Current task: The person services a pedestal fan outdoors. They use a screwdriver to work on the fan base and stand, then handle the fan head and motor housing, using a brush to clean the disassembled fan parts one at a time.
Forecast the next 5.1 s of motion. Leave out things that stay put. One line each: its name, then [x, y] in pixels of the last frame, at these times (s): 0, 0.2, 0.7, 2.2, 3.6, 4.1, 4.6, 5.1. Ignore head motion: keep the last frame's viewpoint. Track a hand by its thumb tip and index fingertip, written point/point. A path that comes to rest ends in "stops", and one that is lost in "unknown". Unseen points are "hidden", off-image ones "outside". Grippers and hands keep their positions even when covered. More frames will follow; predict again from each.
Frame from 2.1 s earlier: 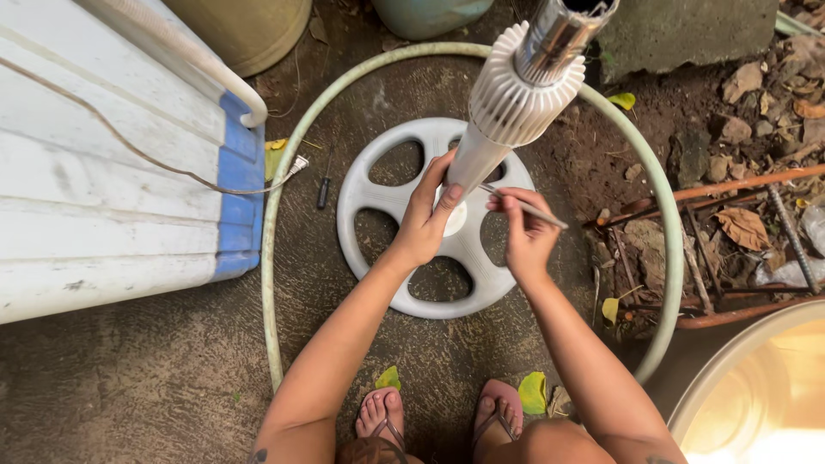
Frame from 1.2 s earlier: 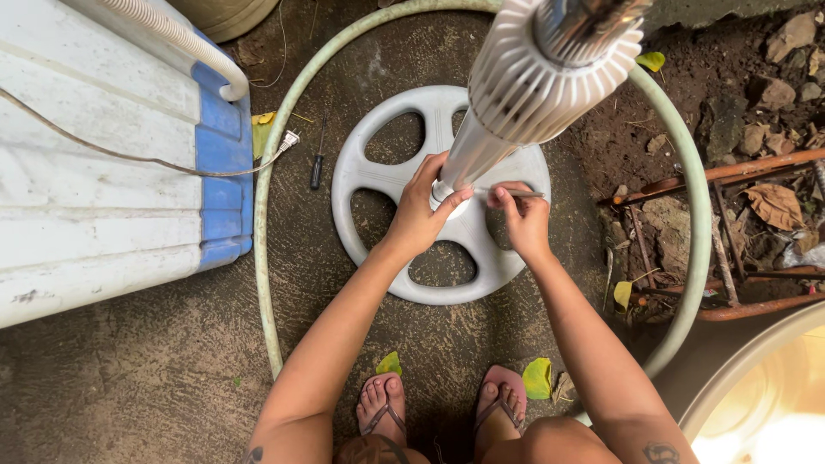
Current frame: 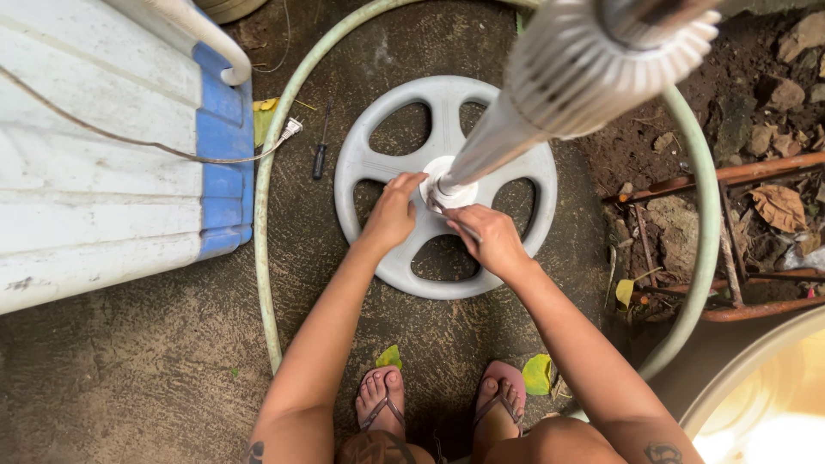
white fan stand with round gray base: [455, 178] [450, 179] [442, 193] [463, 174] [475, 175] [472, 177] [449, 180] [442, 198]
small gray toothbrush: [458, 223] [453, 222] [436, 226] [504, 196] hidden hidden [522, 171] [487, 182]
left hand: [413, 204]/[426, 169] [400, 210]/[420, 168] [395, 220]/[417, 182] [492, 175]/[472, 168] [510, 173]/[494, 148] [503, 176]/[498, 163] [477, 173]/[475, 162] [462, 199]/[466, 196]
right hand: [452, 226]/[451, 216] [445, 225]/[443, 217] [440, 228]/[431, 215] [491, 198]/[485, 190] [491, 167]/[486, 154] [497, 166]/[497, 163] [523, 158]/[507, 163] [478, 179]/[477, 180]

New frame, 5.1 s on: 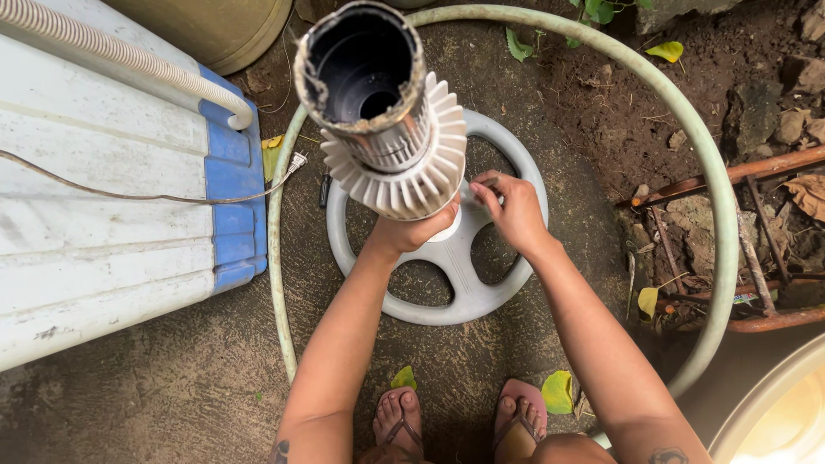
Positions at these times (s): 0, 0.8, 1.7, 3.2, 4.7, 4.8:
white fan stand with round gray base: [432, 210] [437, 213] [431, 202] outside hidden hidden
small gray toothbrush: [482, 188] hidden [474, 194] outside hidden hidden
left hand: [452, 210]/[455, 206] [453, 240]/[430, 202] [464, 184]/[446, 167] outside unknown
right hand: [472, 186]/[473, 187] [470, 196]/[473, 194] [466, 190]/[470, 188] outside unknown

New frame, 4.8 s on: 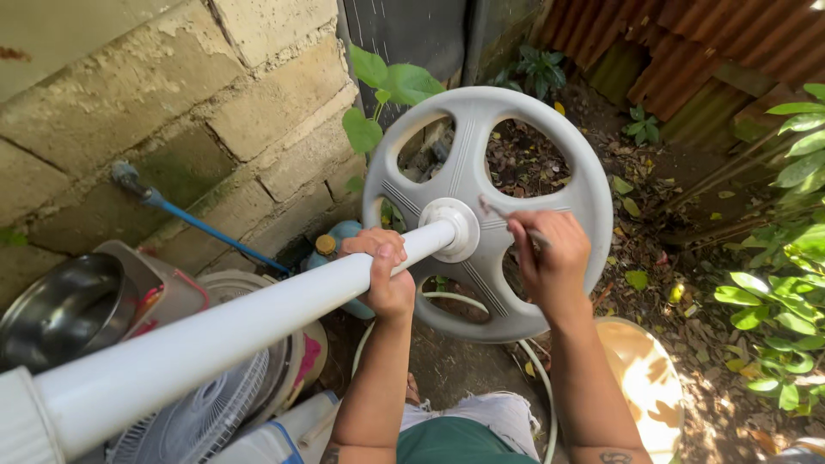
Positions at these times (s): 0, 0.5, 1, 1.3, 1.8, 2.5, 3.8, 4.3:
white fan stand with round gray base: [436, 237] [406, 219] [395, 228] [384, 228] [375, 214] [365, 209] [349, 212] [349, 211]
small gray toothbrush: [512, 222] [473, 175] [426, 172] [435, 177] [445, 204] [424, 207] [373, 165] [364, 170]
left hand: [387, 248]/[377, 254] [375, 218]/[364, 225] [360, 233]/[350, 241] [358, 236]/[350, 243] [349, 220]/[341, 228] [338, 214]/[330, 221] [336, 235]/[324, 243] [342, 232]/[330, 240]
right hand: [502, 223]/[505, 222] [470, 172]/[470, 172] [422, 177]/[432, 179] [436, 178]/[440, 177] [451, 204]/[451, 201] [428, 204]/[430, 201] [367, 174]/[378, 168] [360, 176]/[369, 171]

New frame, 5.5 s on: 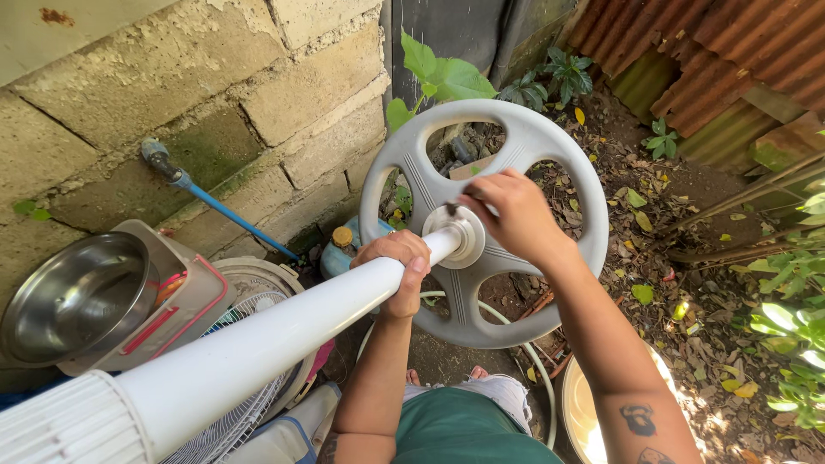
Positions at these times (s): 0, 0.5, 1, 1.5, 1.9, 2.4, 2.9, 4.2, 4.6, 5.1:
white fan stand with round gray base: [441, 244] [443, 237] [436, 242] [428, 240] [428, 225] [433, 180] [392, 155] [400, 213] [403, 219] [392, 210]
small gray toothbrush: [462, 202] [488, 223] [502, 234] [457, 216] [496, 250] [473, 175] [443, 162] [443, 212] [465, 238] [466, 245]
left hand: [422, 257]/[412, 266] [424, 253]/[415, 262] [414, 254]/[405, 263] [404, 249]/[392, 254] [396, 231]/[385, 237] [410, 178]/[400, 184] [362, 149]/[351, 155] [370, 213]/[359, 218] [385, 223]/[375, 226] [365, 248]/[351, 253]
right hand: [463, 201]/[471, 198] [483, 222]/[491, 222] [507, 233]/[505, 237] [460, 222]/[463, 218] [500, 247]/[498, 250] [479, 178]/[479, 175] [446, 164]/[447, 163] [447, 216]/[446, 210] [464, 238]/[465, 237] [466, 246]/[466, 241]

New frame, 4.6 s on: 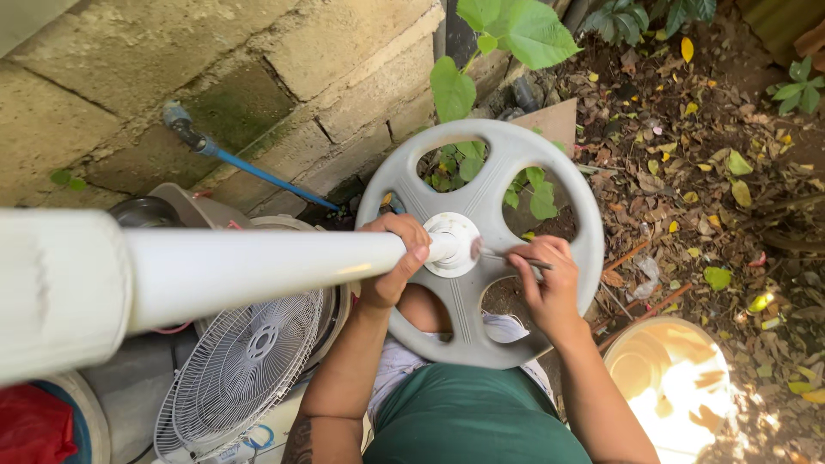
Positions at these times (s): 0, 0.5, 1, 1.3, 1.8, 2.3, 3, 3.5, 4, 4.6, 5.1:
white fan stand with round gray base: [441, 246] [427, 254] [430, 240] [429, 230] [429, 226] [421, 222] [420, 212] [421, 206] stops
small gray toothbrush: [512, 256] [511, 273] [501, 252] [511, 241] [504, 224] [458, 200] [468, 209] [471, 199] [481, 251] [481, 246] [459, 262]
left hand: [421, 250]/[410, 251] [393, 301]/[378, 303] [411, 315]/[394, 314] [408, 301]/[392, 300] [408, 284]/[393, 283] [401, 289]/[385, 288] [409, 284]/[391, 284] [415, 271]/[396, 269] [413, 264]/[396, 263] [406, 255]/[392, 258] [408, 251]/[394, 253]
right hand: [511, 256]/[512, 255] [511, 273]/[512, 269] [500, 258]/[500, 250] [512, 235]/[509, 238] [503, 224]/[506, 224] [460, 203]/[463, 199] [469, 213]/[471, 208] [470, 201]/[472, 198] [480, 255]/[481, 252] [477, 246]/[480, 242] [451, 263]/[454, 256]

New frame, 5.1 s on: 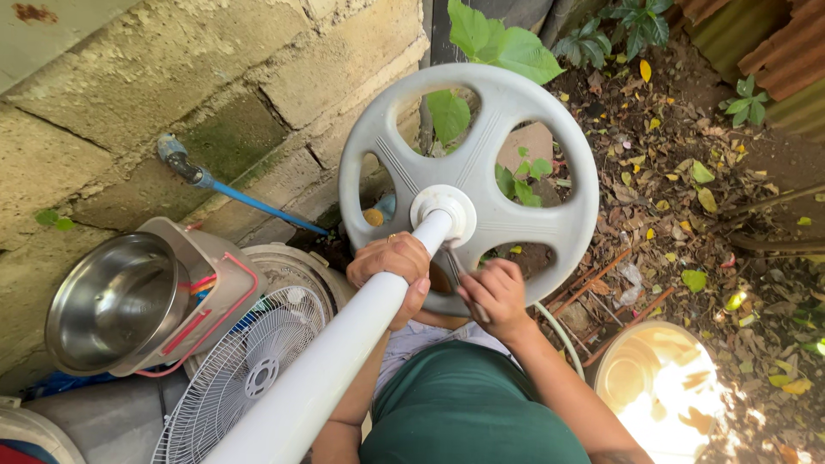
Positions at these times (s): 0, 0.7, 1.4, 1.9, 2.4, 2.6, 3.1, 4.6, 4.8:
white fan stand with round gray base: [436, 227] [437, 232] [426, 232] [420, 236] [417, 241] [420, 237] [404, 239] [294, 283] [294, 287]
small gray toothbrush: [465, 282] [489, 236] [482, 223] [484, 217] [426, 209] [466, 204] [425, 204] [304, 229] [326, 223]
left hand: [427, 275]/[414, 279] [422, 282]/[408, 287] [420, 288]/[406, 292] [412, 293]/[399, 296] [415, 288]/[401, 292] [415, 292]/[400, 297] [405, 297]/[390, 302] [333, 320]/[324, 337] [328, 321]/[321, 336]
right hand: [458, 283]/[461, 276] [484, 237]/[489, 235] [482, 224]/[486, 223] [483, 217]/[487, 215] [426, 214]/[429, 206] [471, 210]/[474, 204] [429, 210]/[430, 204] [322, 227]/[319, 225] [342, 220]/[337, 218]

